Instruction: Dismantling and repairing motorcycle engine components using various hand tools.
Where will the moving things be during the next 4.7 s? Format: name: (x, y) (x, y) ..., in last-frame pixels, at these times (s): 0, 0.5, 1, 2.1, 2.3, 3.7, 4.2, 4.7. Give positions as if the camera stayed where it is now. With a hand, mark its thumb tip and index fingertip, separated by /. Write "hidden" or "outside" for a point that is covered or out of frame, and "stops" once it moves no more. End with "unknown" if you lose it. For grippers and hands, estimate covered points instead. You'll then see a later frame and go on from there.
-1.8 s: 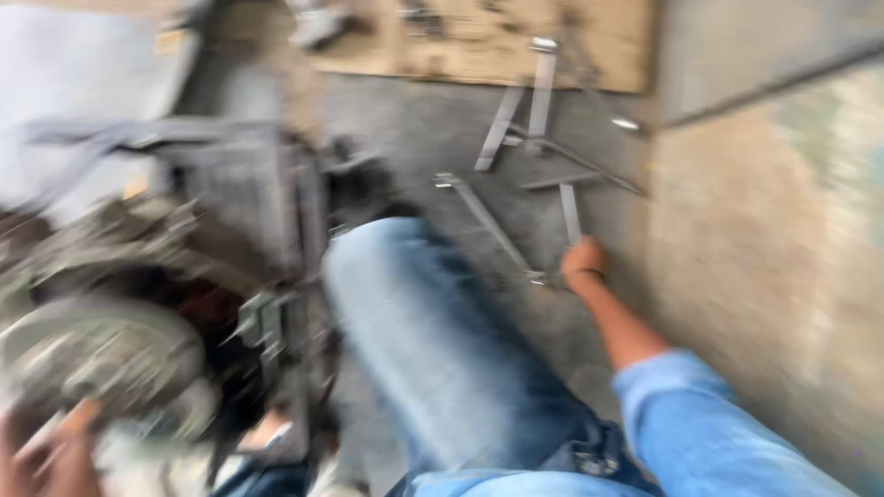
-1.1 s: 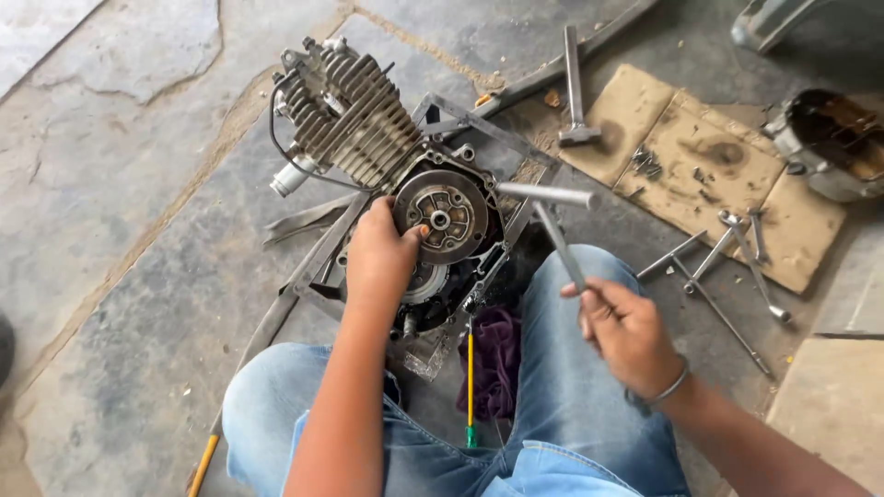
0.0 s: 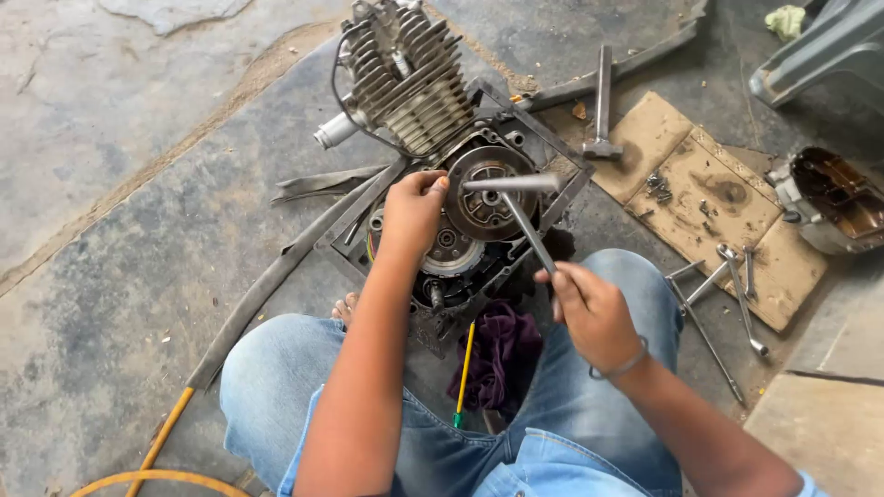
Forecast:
metal T-handle socket wrench: (522, 221) (530, 282) (549, 250) (609, 240) (611, 230) hidden hidden (618, 286)
left hand: (446, 177)/(444, 172) (458, 202)/(447, 187) (456, 200)/(437, 186) (459, 213)/(439, 193) (464, 214)/(444, 194) (457, 228)/(449, 209) (453, 228)/(452, 217) (445, 222)/(449, 213)
right hand: (556, 277)/(541, 278) (546, 322)/(536, 315) (560, 300)/(547, 296) (593, 285)/(567, 282) (605, 287)/(572, 279) unknown

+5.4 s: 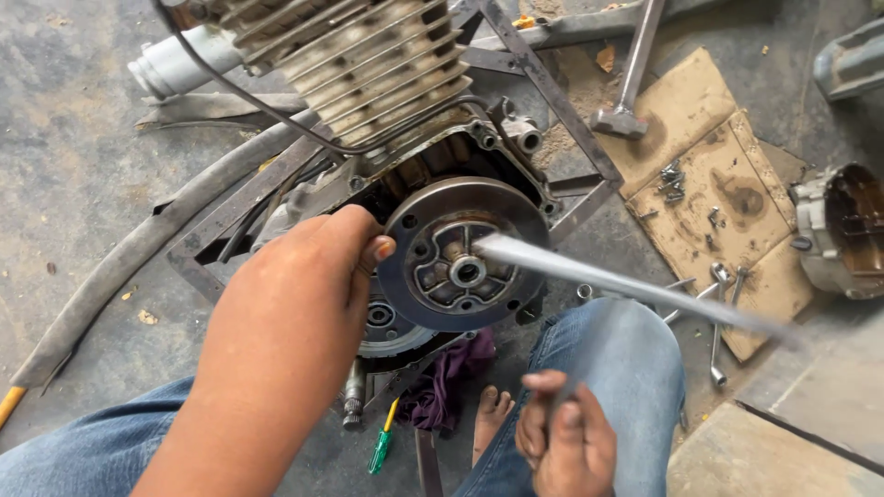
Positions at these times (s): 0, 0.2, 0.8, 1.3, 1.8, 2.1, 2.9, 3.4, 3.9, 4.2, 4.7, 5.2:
metal T-handle socket wrench: (608, 315) (699, 338) (632, 320) (692, 316) (624, 300) (635, 326) (626, 303) (686, 338) (665, 339) (675, 345) (644, 322) (626, 322)
left hand: (374, 256)/(358, 253) (373, 246)/(358, 247) (372, 242)/(357, 243) (371, 247)/(350, 251) (370, 252)/(354, 248) (373, 255)/(359, 254) (364, 265)/(354, 259) (368, 265)/(356, 262) (367, 264)/(353, 262) (362, 266)/(352, 264) (356, 269)/(352, 259) (365, 264)/(355, 262)
right hand: (572, 408)/(533, 382) (628, 420)/(587, 384) (595, 406)/(564, 376) (623, 399)/(592, 371) (585, 392)/(566, 371) (586, 403)/(571, 375) (579, 393)/(559, 368) (605, 412)/(596, 380) (596, 414)/(590, 373) (595, 414)/(580, 389) (584, 410)/(568, 378) (579, 407)/(566, 375)

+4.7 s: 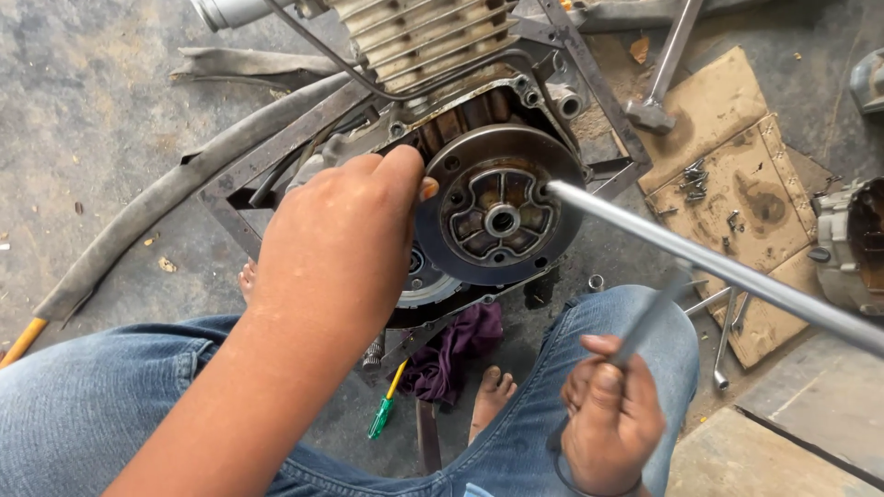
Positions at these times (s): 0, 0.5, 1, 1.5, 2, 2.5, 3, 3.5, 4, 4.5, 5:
metal T-handle socket wrench: (670, 290) (651, 290) (643, 286) (644, 263) (660, 279) (675, 271) (708, 271) (675, 281) (613, 258) (636, 265) (622, 257)
left hand: (401, 204)/(398, 194) (410, 199)/(402, 196) (415, 196)/(400, 196) (409, 196)/(395, 196) (414, 174)/(393, 183) (416, 170)/(401, 187) stops
right hand: (604, 371)/(589, 343) (599, 370)/(586, 341) (595, 364)/(582, 336) (594, 352)/(577, 324) (600, 355)/(587, 324) (600, 353)/(584, 322) (623, 357)/(603, 324) (616, 359)/(598, 323) (585, 346)/(572, 315) (597, 355)/(585, 322) (592, 349)/(583, 316)

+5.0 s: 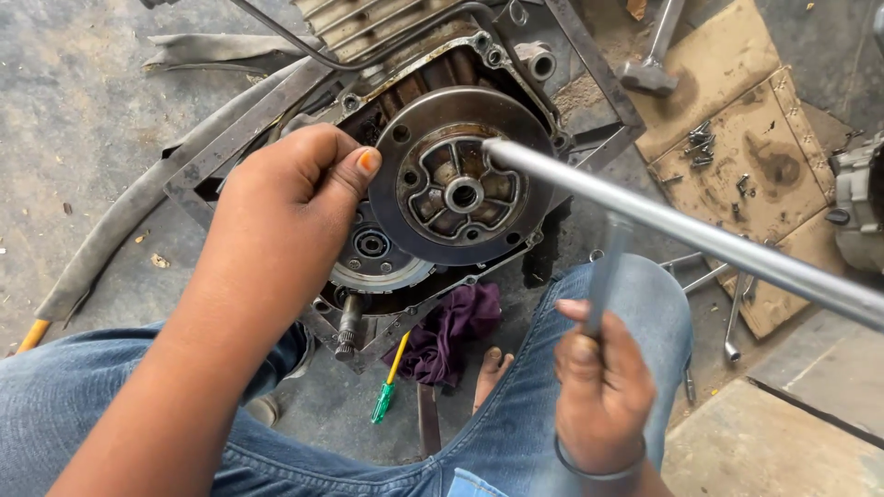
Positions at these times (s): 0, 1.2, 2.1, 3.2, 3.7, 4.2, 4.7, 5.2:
metal T-handle socket wrench: (612, 246) (593, 384) (739, 425) hidden outside outside outside outside
yellow screwdriver with green handle: (396, 360) (396, 360) hidden (593, 328) outside outside outside (767, 494)
right hand: (576, 348)/(570, 310) (565, 403)/(561, 424) (694, 430)/(670, 444) unknown

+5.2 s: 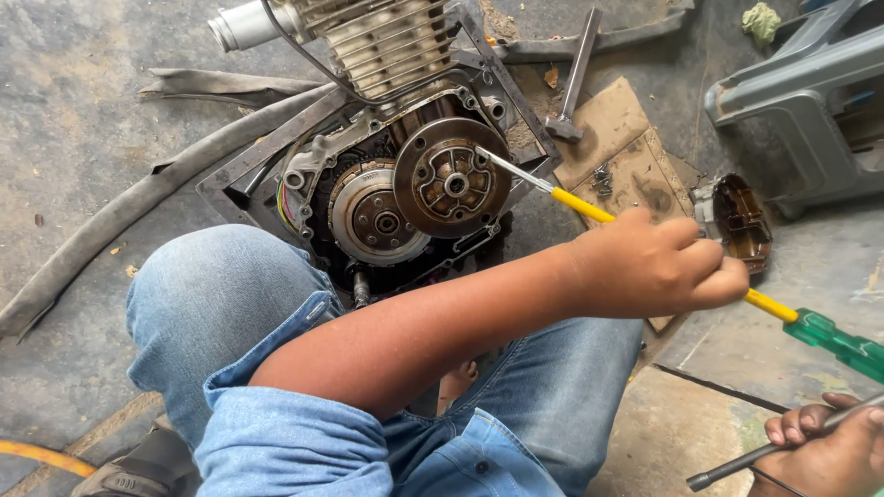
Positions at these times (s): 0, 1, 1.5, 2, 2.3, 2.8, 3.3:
metal T-handle socket wrench: (794, 442) (820, 410) (835, 391) (869, 451) (833, 467) (849, 480) (819, 492)
yellow screwdriver with green handle: (670, 251) (671, 251) (671, 253) (676, 248) (670, 240) (681, 237) (683, 235)
left hand: (709, 271)/(725, 267) (698, 278)/(698, 264) (703, 277)/(696, 259) (697, 269)/(700, 256) (704, 269)/(697, 252) (716, 269)/(719, 249) (716, 258)/(724, 242)
right hand: outside/(830, 413) (853, 413)/(801, 409) (852, 413)/(796, 411) outside/(821, 455) outside/(844, 449) (881, 465)/(842, 473) outside/(860, 475)

